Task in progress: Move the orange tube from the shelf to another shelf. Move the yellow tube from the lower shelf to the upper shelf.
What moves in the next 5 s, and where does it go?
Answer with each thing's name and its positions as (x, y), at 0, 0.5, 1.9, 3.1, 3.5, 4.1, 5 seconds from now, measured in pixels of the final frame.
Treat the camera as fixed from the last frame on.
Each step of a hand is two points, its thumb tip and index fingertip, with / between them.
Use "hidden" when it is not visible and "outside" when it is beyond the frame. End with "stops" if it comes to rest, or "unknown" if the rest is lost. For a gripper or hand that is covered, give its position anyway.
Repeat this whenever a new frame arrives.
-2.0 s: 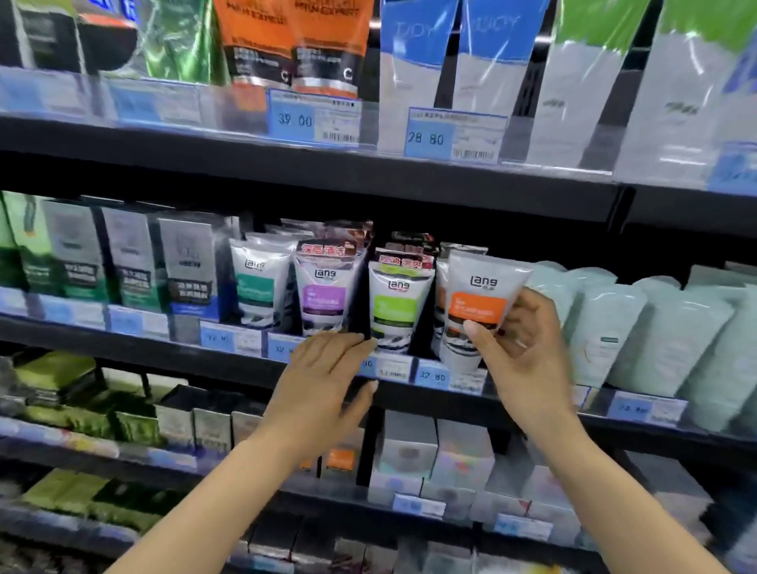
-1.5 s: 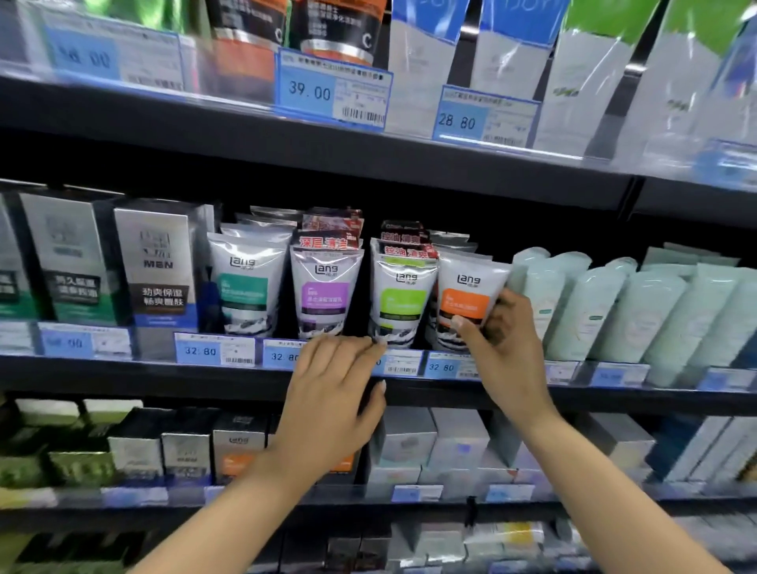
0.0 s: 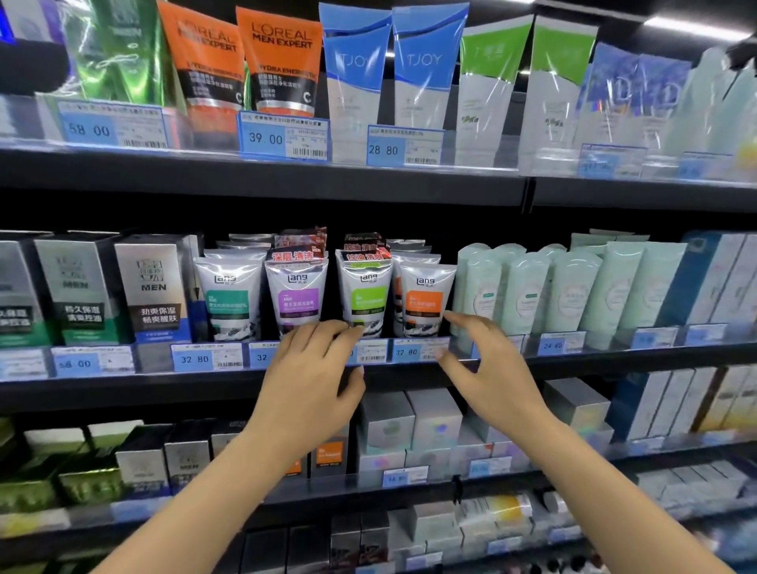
white and yellow tube: hidden hidden (583, 499) (583, 499) (580, 493) (627, 540) (707, 513)
left hand: (357, 368)/(356, 335) (362, 473)/(350, 426) outside (613, 554)/(592, 521) (564, 514)/(552, 482) (626, 560)/(594, 533) outside/(655, 538)
right hand: (438, 349)/(440, 309) (433, 452)/(423, 403) outside (687, 563)/(668, 533) (649, 557)/(636, 533) (657, 563)/(643, 560) (729, 558)/(707, 515)

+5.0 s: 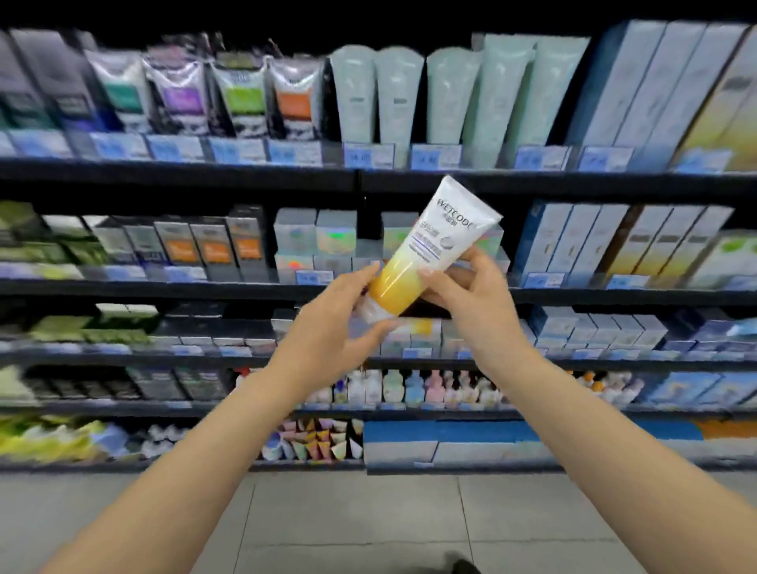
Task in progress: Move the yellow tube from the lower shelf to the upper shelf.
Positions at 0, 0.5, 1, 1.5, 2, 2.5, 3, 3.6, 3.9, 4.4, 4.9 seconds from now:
white and yellow tube: (428, 251) outside outside outside outside outside stops
left hand: (397, 323)/(381, 263) (439, 97)/outside outside outside outside outside outside (640, 212)/(632, 193) (533, 328)/(520, 306) (438, 383)/(430, 358) (414, 358)/(403, 334)
right hand: (420, 272)/(431, 254) outside outside outside outside outside outside (710, 175)/(701, 137) (624, 296)/(616, 263) (536, 370)/(528, 339) (467, 346)/(462, 329)

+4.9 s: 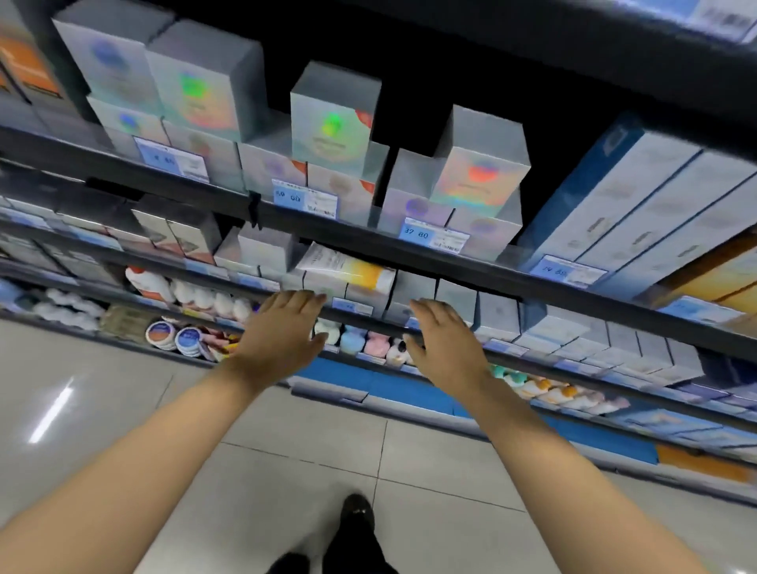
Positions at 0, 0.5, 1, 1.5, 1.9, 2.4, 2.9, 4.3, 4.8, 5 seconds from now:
white and yellow tube: (347, 269) (344, 270) (328, 318) (266, 286) hidden hidden hidden hidden hidden hidden
left hand: (324, 332)/(322, 290) (317, 346)/(313, 314) (281, 374)/(263, 336) (118, 188)/(167, 182) unknown
right hand: (409, 336)/(414, 306) (383, 301)/(389, 269) (380, 357)/(388, 320) (399, 435)/(448, 327) unknown

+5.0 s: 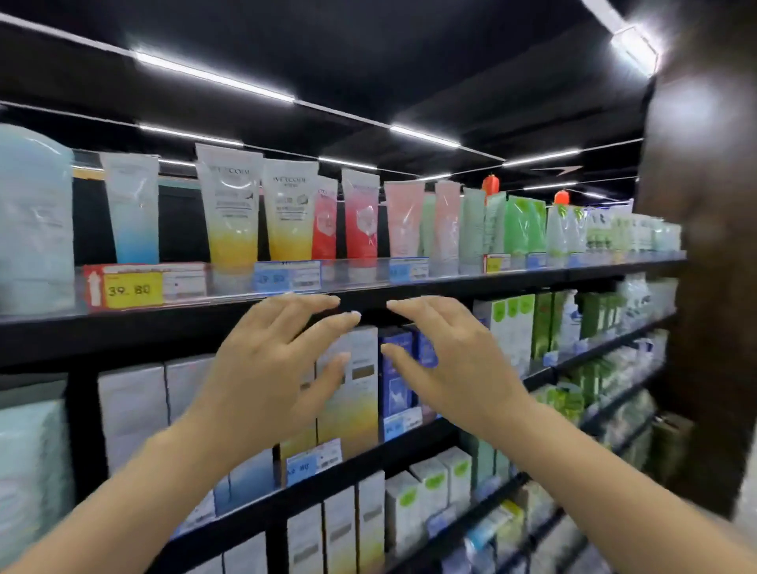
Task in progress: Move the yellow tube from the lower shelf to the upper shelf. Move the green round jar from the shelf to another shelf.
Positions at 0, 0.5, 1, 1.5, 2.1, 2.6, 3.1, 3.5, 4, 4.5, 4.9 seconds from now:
left hand: (341, 352)/(348, 313) (614, 409)/(617, 374) outside/(748, 369) (741, 407)/(738, 384) outside outside (699, 380)/(684, 371) (679, 387)/(659, 381) (645, 400)/(625, 395) (588, 401)/(570, 393) (583, 403)/(565, 396)
right hand: (388, 344)/(391, 306) (687, 428)/(679, 384) outside outside outside outside (728, 373)/(713, 363) (699, 376)/(681, 370) (648, 384)/(629, 375) (597, 393)/(574, 381) (585, 400)/(567, 386)

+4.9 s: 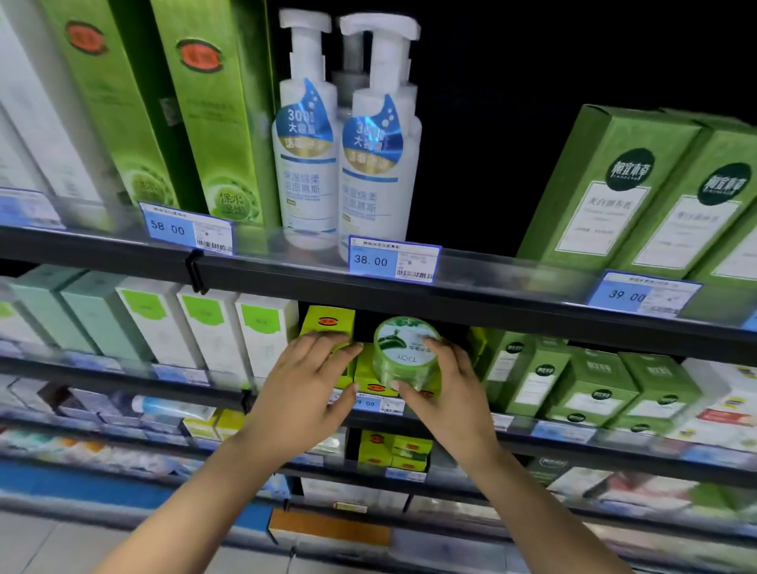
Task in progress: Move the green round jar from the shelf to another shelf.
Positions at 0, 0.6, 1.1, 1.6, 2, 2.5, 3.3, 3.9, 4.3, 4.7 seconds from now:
green round jar: (406, 353) (514, 438) outside hidden hidden hidden hidden hidden hidden hidden
left hand: (354, 381)/(354, 347) (505, 490)/(463, 400) outside unknown
right hand: (392, 383)/(422, 340) (530, 497)/(541, 421) outside unknown

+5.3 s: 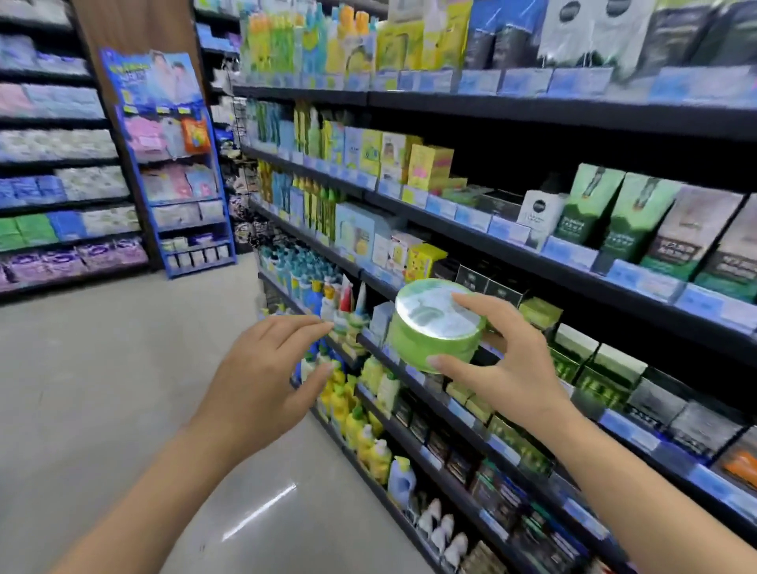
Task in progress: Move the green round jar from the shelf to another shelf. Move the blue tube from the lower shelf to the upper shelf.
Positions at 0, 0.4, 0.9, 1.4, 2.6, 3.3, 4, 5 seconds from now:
green round jar: (436, 323) (433, 231) (426, 175) (444, 171) (454, 174) (443, 171) hidden hidden
left hand: (331, 364)/(327, 329) (364, 260)/(366, 245) (384, 188)/(392, 177) (415, 165)/(426, 150) (421, 170)/(429, 152) (349, 244)/(355, 231) (296, 284)/(298, 284) (302, 304)/(312, 300)
right hand: (431, 361)/(449, 297) (429, 257)/(446, 219) (418, 194)/(445, 166) (435, 183)/(464, 161) (439, 181)/(480, 174) (384, 232)/(399, 224) (322, 279)/(341, 284) (352, 303)/(371, 306)

